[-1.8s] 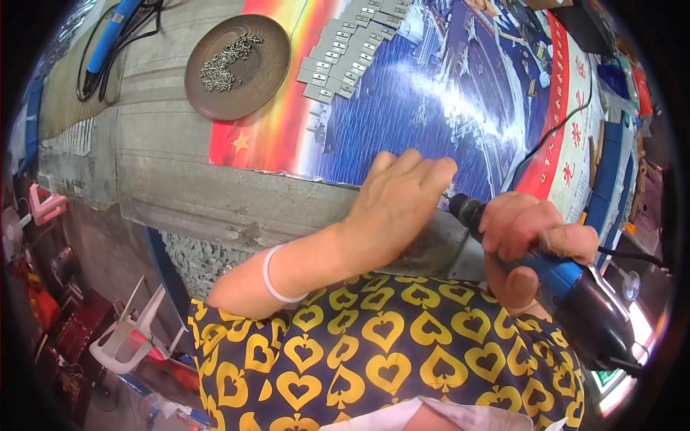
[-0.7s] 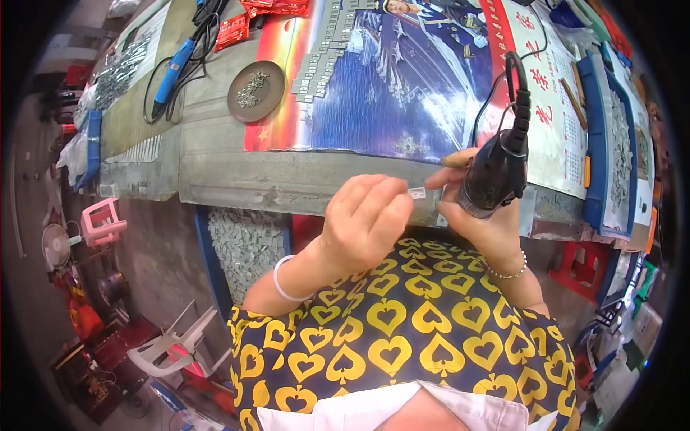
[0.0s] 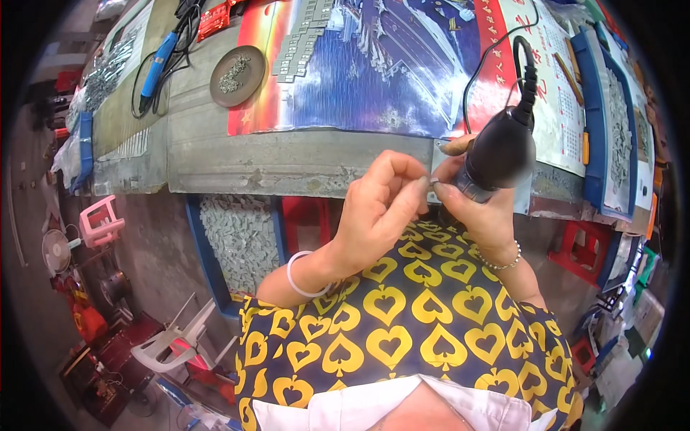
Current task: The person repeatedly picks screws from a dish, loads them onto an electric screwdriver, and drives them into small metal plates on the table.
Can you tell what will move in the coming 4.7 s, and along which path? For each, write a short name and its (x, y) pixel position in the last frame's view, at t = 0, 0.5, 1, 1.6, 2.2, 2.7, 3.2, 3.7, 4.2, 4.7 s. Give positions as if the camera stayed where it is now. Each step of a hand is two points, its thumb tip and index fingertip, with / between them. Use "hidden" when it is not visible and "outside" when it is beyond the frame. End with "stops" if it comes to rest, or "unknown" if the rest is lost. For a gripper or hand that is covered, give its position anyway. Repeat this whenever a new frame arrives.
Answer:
black and blue electric screwdriver: (494, 159) (478, 153) (463, 143) (430, 150) (458, 145) (438, 155) (444, 140) (426, 127) (392, 132) (384, 121)
small gray metal plate: (432, 181) (427, 174) (411, 173) (226, 151) stops
left hand: (421, 184)/(418, 176) (418, 179)/(420, 158) (397, 177)/(403, 156) (222, 155)/(222, 157) (398, 200)/(393, 179) (233, 153)/(223, 145) (226, 149)/(219, 140) (345, 140)/(335, 133) (348, 129)/(347, 128) (347, 140)/(346, 141)
right hand: (439, 189)/(445, 148) (434, 184)/(438, 144) (420, 177)/(424, 140) (391, 186)/(395, 144) (414, 182)/(418, 139) (398, 187)/(402, 146) (410, 180)/(414, 136) (407, 129)/(397, 105) (388, 140)/(374, 115) (384, 149)/(368, 128)

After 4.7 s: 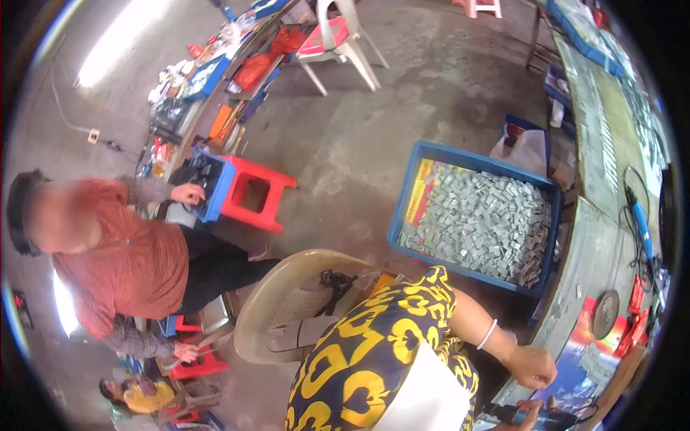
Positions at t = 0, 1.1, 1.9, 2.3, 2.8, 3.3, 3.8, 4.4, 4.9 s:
black and blue electric screwdriver: (539, 416) (518, 424) (517, 420) outside outside outside outside outside outside
left hand: (540, 388)/(539, 385) (532, 375)/(537, 374) (538, 349)/(537, 348) (535, 381)/(538, 382) unknown
right hand: (528, 412)/(538, 401) (509, 414)/(522, 407) (497, 420)/(519, 412) outside outside outside outside outside outside/(490, 428)

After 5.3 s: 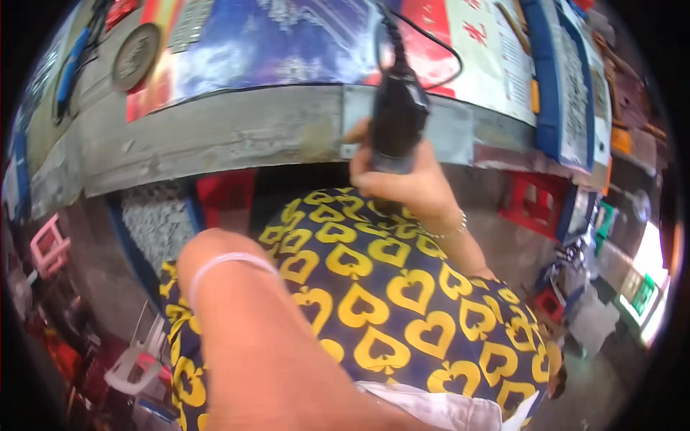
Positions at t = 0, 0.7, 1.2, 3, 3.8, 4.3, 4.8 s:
black and blue electric screwdriver: (397, 124) (366, 129) (352, 129) (330, 126) (325, 123) (443, 100) (451, 114)
right hand: (359, 182)/(353, 142) (344, 186)/(338, 144) (337, 187)/(334, 149) (317, 177)/(305, 127) (323, 176)/(317, 137) (401, 153)/(396, 107) (410, 162)/(406, 115)

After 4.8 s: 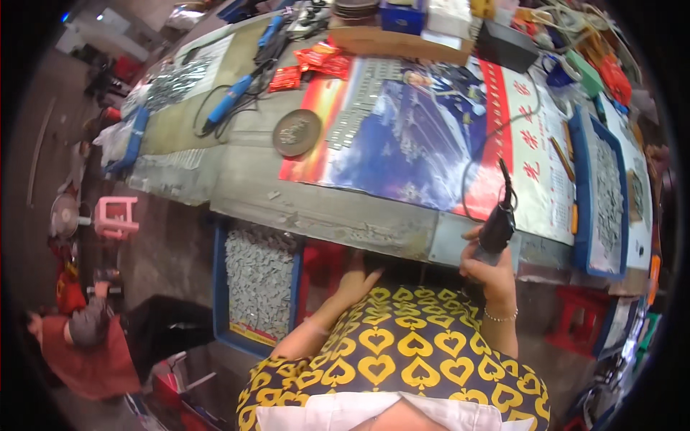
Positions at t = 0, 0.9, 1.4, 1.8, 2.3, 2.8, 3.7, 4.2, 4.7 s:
black and blue electric screwdriver: (494, 235) (474, 203) (462, 207) (463, 203) (473, 204) (473, 204) (478, 217) (498, 211) (526, 213)
small silver screw: hidden hidden hidden hidden hidden hidden (299, 127) (330, 148) (401, 200)
left hand: (379, 268)/(365, 248) (335, 259)/(343, 249) (378, 280)/(368, 265) (382, 286)/(383, 264) (286, 136)/(284, 127) (297, 131)/(293, 128) (294, 132)/(296, 125) (321, 147)/(323, 144) (391, 203)/(396, 198)
right hand: (466, 264)/(468, 234) (446, 234)/(451, 203) (434, 239)/(439, 208) (432, 237)/(437, 207) (438, 232)/(445, 200) (441, 233)/(446, 203) (445, 244)/(450, 214) (462, 232)/(469, 203) (502, 211)/(512, 176)

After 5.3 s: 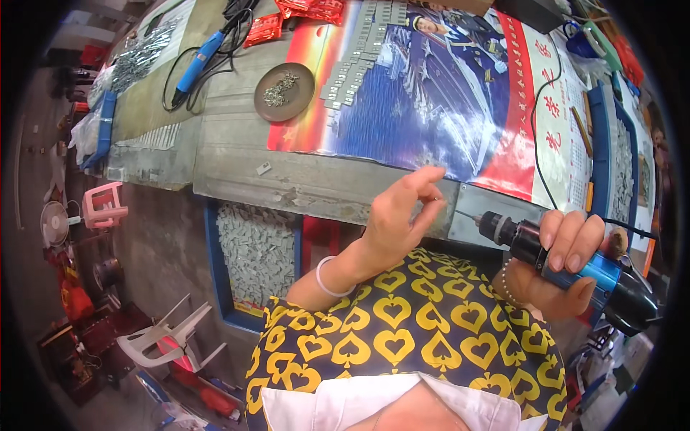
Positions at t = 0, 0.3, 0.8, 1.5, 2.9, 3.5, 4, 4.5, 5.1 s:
black and blue electric screwdriver: (577, 269) (574, 262) (568, 245) (565, 255) (562, 251) (585, 226) (593, 219) (591, 203) (585, 216)
small silver screw: (445, 203) (445, 202) (444, 201) (445, 207) (451, 205) (488, 177) hidden hidden (500, 177)
left hand: (439, 200)/(437, 169) (439, 203)/(442, 171) (440, 202)/(446, 171) (443, 211)/(451, 178) (446, 212)/(453, 176) (403, 152)/(407, 132) (407, 35)/(412, 15) (418, 31)/(408, 5) (448, 102)/(435, 52)
right hand: (586, 287)/(617, 228) (576, 299)/(605, 234) (569, 281)/(597, 213) (553, 287)/(604, 204) (546, 281)/(589, 216) (571, 236)/(602, 190) (579, 213)/(598, 187) (571, 196)/(590, 164) (564, 207)/(585, 174)

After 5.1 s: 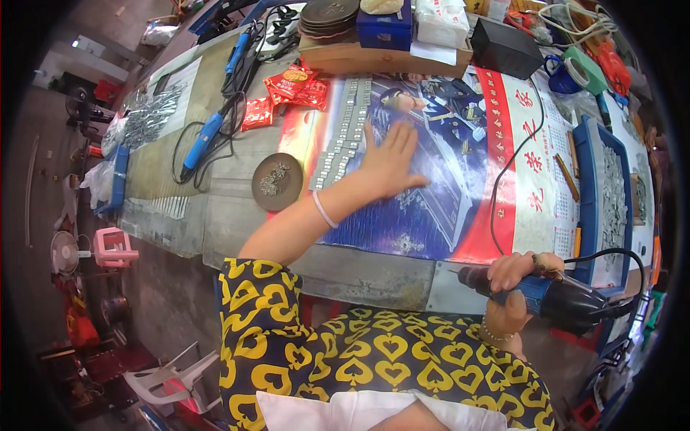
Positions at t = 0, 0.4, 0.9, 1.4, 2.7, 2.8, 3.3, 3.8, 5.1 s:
black and blue electric screwdriver: (536, 294) (535, 320) (532, 320) (529, 311) (444, 268) (442, 266) (435, 261) (420, 259) (469, 259)
bunch of gray metal plates: hidden (413, 173) (416, 190) stops
small silver screw: (450, 270) (447, 291) (444, 291) (444, 285) (369, 237) (370, 236) (369, 235) hidden hidden
left hand: (425, 178)/(411, 128) (430, 227)/(423, 175) (399, 216)/(398, 202) (408, 220)/(408, 211) (391, 250)/(388, 239) (390, 251)/(388, 239) (390, 252)/(389, 238) (392, 250)/(397, 228) (392, 244)/(392, 236)
right hand: (511, 291)/(541, 252) (510, 316)/(542, 273) (508, 322)/(541, 280) (509, 315)/(538, 269) (420, 274)/(446, 229) (417, 273)/(443, 229) (413, 272)/(436, 226) (393, 271)/(415, 242) (424, 278)/(436, 243)

